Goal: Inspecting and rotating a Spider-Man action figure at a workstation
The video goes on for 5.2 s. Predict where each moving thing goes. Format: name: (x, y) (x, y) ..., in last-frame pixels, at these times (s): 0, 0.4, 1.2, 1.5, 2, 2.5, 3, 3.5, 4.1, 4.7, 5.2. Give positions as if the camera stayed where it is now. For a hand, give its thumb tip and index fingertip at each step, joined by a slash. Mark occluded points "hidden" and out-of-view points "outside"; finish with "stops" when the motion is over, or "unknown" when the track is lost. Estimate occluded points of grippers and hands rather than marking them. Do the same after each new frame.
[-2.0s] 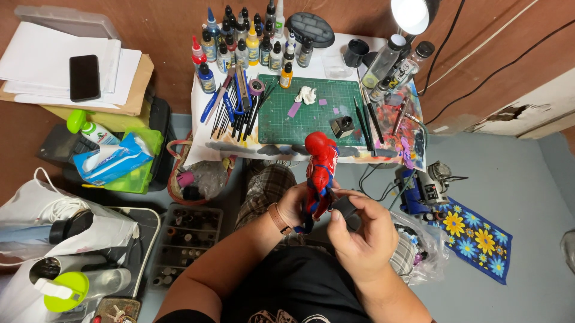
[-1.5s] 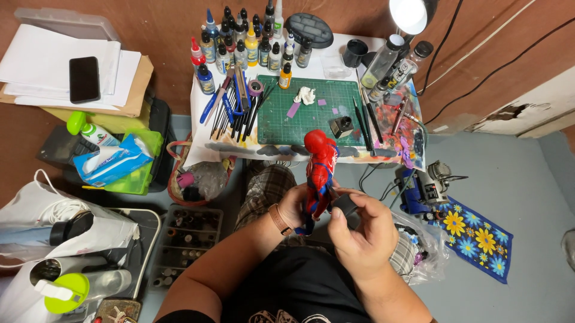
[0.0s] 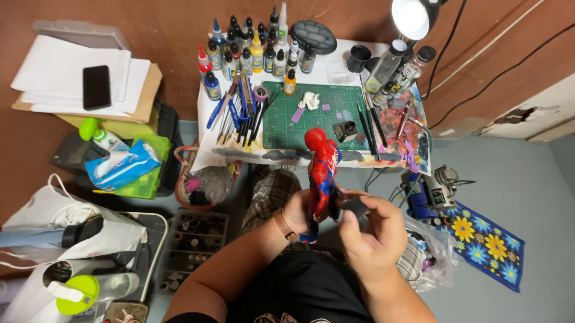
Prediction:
Spider-Man action figure: (322, 179) (316, 178) (316, 169) (320, 164) (335, 158) (344, 140) (365, 127) (352, 134) (306, 169) (305, 174) (310, 173)
black bottle cap with applicator brush: (355, 207) (380, 209) (389, 196) (376, 213) (366, 220) (366, 217) (363, 219) (355, 222) (375, 131) (350, 123) (366, 117)
left hand: (322, 190)/(339, 189) (311, 201)/(343, 199) (306, 196)/(338, 188) (318, 178)/(338, 180) (334, 171)/(349, 174) (341, 162)/(370, 157) (329, 170)/(354, 164) (336, 181)/(344, 170) (289, 195)/(294, 191) (283, 200)/(285, 189) (284, 199)/(287, 189)
right hand: (347, 213)/(364, 203) (376, 215)/(394, 204) (384, 201)/(396, 191) (384, 220)/(376, 206) (372, 226)/(360, 210) (373, 226)/(364, 209) (362, 228)/(364, 211) (352, 231)/(356, 216) (374, 136)/(380, 123) (345, 128)/(346, 115) (361, 124)/(364, 109)

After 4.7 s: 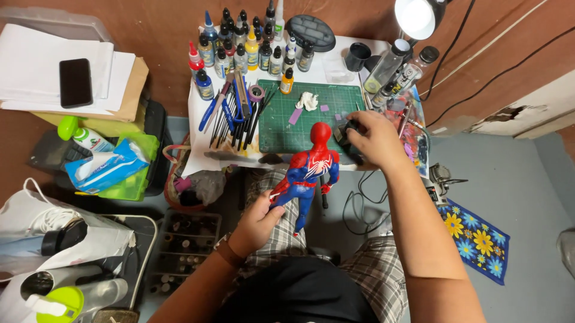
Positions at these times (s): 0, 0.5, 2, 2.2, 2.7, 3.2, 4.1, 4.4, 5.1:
Spider-Man action figure: (306, 179) (312, 180) (338, 211) stops
black bottle cap with applicator brush: (353, 127) (371, 122) (389, 229) (386, 228) (385, 227) (385, 227) (387, 231) (391, 239) (392, 241)
left hand: (284, 207)/(286, 195) (285, 207)/(287, 197) (302, 229)/(302, 210) (302, 229)/(301, 210) (301, 230)/(301, 211) (302, 229)/(302, 210) (302, 229)/(303, 210) (299, 229)/(301, 211) (296, 228)/(299, 212)
right hand: (347, 131)/(349, 118) (365, 129)/(369, 113) (378, 235)/(394, 218) (376, 233)/(391, 217) (374, 229)/(388, 215) (374, 229)/(387, 216) (376, 234)/(390, 218) (380, 243)/(394, 226) (382, 245)/(398, 230)

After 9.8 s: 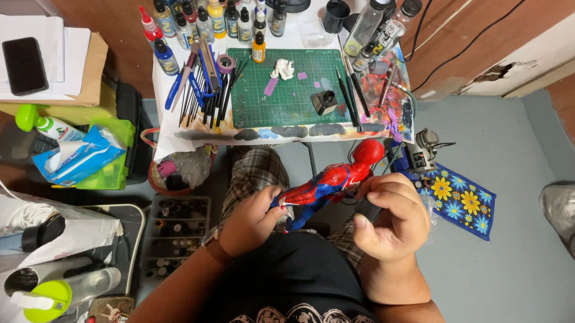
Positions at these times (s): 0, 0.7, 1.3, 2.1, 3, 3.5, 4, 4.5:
black bottle cap with applicator brush: (367, 209) (364, 192) (364, 185) (363, 185) (383, 179) (381, 178) stops
left hand: (285, 208)/(284, 189) (288, 210)/(290, 201) (286, 212)/(283, 195) (286, 210)/(282, 194) (280, 205)/(273, 187) (273, 207)/(268, 192) (272, 208)/(269, 196) (272, 207)/(273, 201)
right hand: (355, 215)/(369, 196) (350, 198)/(369, 180) (351, 190)/(369, 172) (349, 190)/(368, 172) (375, 188)/(387, 170) stops

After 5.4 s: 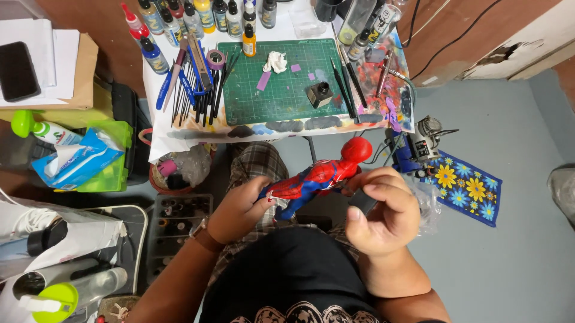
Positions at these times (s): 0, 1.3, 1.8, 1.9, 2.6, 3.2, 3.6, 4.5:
Spider-Man action figure: (314, 181) (314, 182) (291, 171) (286, 171) (279, 167) (289, 174) (304, 181) (305, 182)
black bottle cap with applicator brush: (361, 202) (355, 210) (376, 102) (353, 87) (336, 80) (382, 178) (345, 215) (331, 218)
left hand: (274, 198)/(273, 182) (272, 196)/(272, 179) (257, 188)/(258, 172) (255, 188)/(256, 172) (254, 185)/(253, 169) (263, 186)/(262, 170) (268, 192)/(270, 175) (266, 191)/(269, 176)
right hand: (348, 206)/(366, 190) (341, 215)/(357, 197) (372, 108)/(381, 94) (353, 92)/(360, 74) (332, 88)/(333, 72) (372, 189)/(382, 158) (338, 226)/(348, 202) (319, 224)/(336, 207)

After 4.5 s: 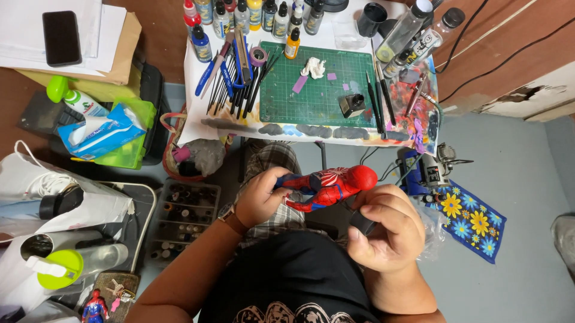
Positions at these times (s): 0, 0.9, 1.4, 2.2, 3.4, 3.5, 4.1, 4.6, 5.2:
black bottle cap with applicator brush: (362, 222) (364, 223) (372, 225) (379, 197) stops
right hand: (349, 226)/(368, 211) (355, 228)/(370, 212) (365, 233)/(377, 213) (371, 203)/(380, 185) (368, 205)/(378, 188) (367, 206)/(377, 188) (363, 204)/(373, 188) (366, 203)/(374, 187) (368, 203)/(378, 187)

